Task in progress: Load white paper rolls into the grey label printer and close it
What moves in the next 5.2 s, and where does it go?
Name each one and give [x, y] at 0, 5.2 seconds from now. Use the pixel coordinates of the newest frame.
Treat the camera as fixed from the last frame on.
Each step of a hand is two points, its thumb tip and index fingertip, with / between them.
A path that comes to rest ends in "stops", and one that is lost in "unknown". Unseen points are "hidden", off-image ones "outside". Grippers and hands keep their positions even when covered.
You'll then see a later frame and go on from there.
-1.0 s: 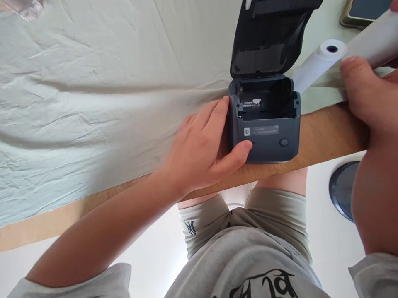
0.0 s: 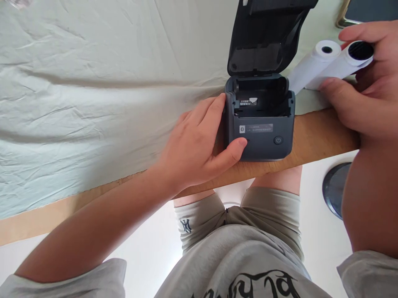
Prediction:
dark grey label printer: [260, 114] [243, 131]
left hand: [244, 140]/[231, 99] [227, 170]/[233, 115]

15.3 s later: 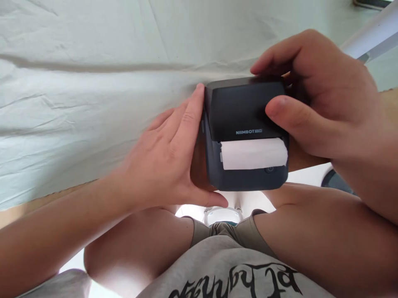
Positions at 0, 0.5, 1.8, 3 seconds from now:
dark grey label printer: [246, 134] [245, 125] [240, 111] [242, 110]
left hand: [229, 210]/[223, 70] [239, 199]/[223, 51] [227, 171]/[211, 104] [214, 149]/[208, 84]
right hand: [264, 100]/[244, 82] [307, 93]/[253, 67] [273, 110]/[260, 46] [315, 15]/outside

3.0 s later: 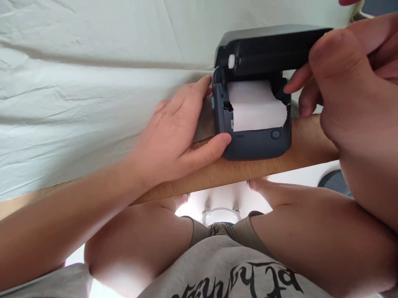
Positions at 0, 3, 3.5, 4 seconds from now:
left hand: [226, 140]/[220, 82] [230, 150]/[227, 89] [224, 149]/[225, 88] [228, 151]/[226, 87]

